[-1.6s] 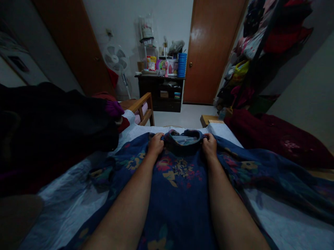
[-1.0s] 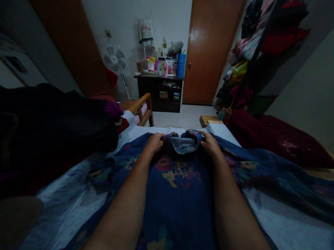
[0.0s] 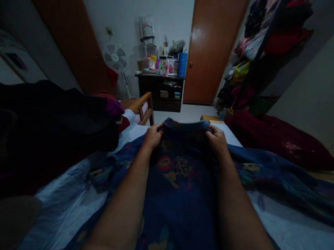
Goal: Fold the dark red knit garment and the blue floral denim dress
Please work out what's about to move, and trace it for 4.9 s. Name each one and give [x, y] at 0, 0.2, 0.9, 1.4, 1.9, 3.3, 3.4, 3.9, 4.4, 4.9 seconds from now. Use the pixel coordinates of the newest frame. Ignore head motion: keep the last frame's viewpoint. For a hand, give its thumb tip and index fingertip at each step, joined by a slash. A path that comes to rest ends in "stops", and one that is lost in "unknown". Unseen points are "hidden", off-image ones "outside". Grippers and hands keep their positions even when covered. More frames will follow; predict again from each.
blue floral denim dress: [181, 206] [181, 205] [180, 204] [179, 203] [179, 204] [179, 204] [179, 203] [181, 199] [179, 198] [177, 199]
left hand: [163, 131]/[166, 127] [162, 132]/[166, 128] [162, 134]/[160, 136] [152, 122]/[149, 120] [179, 144]/[176, 135] [173, 143]/[173, 135] [173, 143]/[173, 135] [177, 158]/[176, 149] [139, 158]/[145, 150] [125, 174]/[119, 153]
right hand: [206, 131]/[202, 130] [203, 129]/[199, 128] [198, 132]/[199, 129] [195, 126]/[195, 128] [180, 138]/[181, 133] [180, 140]/[184, 134] [184, 140]/[189, 133] [180, 158]/[183, 149] [179, 167]/[184, 154] [152, 194]/[155, 177]

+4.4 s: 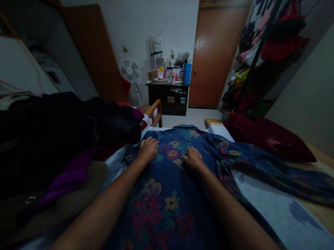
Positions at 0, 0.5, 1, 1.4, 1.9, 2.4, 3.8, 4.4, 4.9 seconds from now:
left hand: [156, 148]/[159, 144] [146, 159]/[140, 146] [145, 154]/[150, 141] [148, 155]/[151, 148] [161, 175]/[160, 153] [137, 145]/[139, 140] [135, 172]/[134, 164] [132, 178]/[133, 163] [125, 191]/[128, 175]
right hand: [183, 156]/[187, 148] [165, 172]/[166, 162] [165, 171]/[166, 162] [166, 172]/[167, 162] [167, 172]/[166, 160] [165, 172]/[166, 157] [165, 172]/[166, 162] [165, 172]/[166, 162] [166, 198]/[168, 179]

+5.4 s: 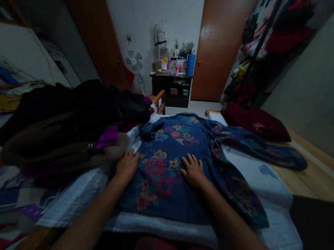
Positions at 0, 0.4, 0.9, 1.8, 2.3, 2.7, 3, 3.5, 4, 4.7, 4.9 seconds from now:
left hand: [136, 158]/[140, 155] [168, 170]/[168, 168] [206, 156]/[205, 147] [210, 154]/[209, 143] [212, 158]/[209, 145] [212, 158]/[209, 144] [210, 159]/[209, 146] [207, 163]/[204, 158] [204, 157]/[203, 157] [204, 161]/[205, 156] [212, 181]/[214, 167]
right hand: [181, 169]/[182, 157] [204, 161]/[202, 160] [226, 141]/[222, 141] [221, 136]/[222, 139] [224, 139]/[225, 142] [224, 139]/[223, 139] [229, 140]/[228, 138] [219, 144]/[222, 149] [223, 146]/[223, 150] [230, 150]/[230, 151] [227, 145]/[229, 146]

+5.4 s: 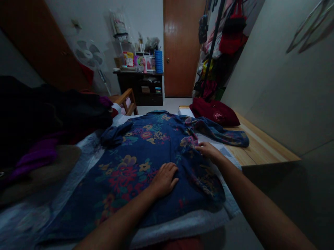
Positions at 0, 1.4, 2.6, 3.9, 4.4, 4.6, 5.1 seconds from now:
left hand: [177, 179]/[180, 173] [185, 223]/[183, 198] [179, 211]/[177, 209] [163, 205]/[172, 208] [160, 179]/[161, 168] [150, 185]/[151, 175] [91, 185]/[86, 180]
right hand: [194, 148]/[193, 150] [203, 162]/[206, 161] [204, 184]/[198, 183] [201, 175]/[206, 174] [210, 172]/[210, 174] stops

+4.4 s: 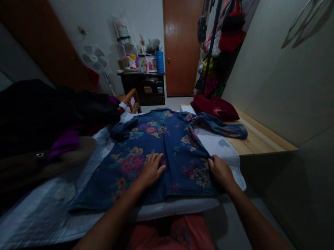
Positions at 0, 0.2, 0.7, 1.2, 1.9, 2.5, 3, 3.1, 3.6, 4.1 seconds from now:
left hand: [164, 165]/[165, 156] [156, 171]/[157, 163] [106, 170]/[102, 167] [93, 168]/[94, 167] [120, 161]/[124, 156] [126, 165]/[126, 157] [170, 189]/[177, 186] [172, 190]/[178, 190] [166, 193]/[174, 190] [148, 200]/[162, 191]
right hand: [209, 159]/[210, 161] [210, 159]/[211, 161] [210, 159]/[211, 162] [210, 159]/[211, 161] [206, 152]/[208, 157] [208, 158]/[208, 160] [211, 175]/[206, 170] [212, 175]/[208, 171] [209, 175]/[207, 172] [175, 189]/[172, 191]

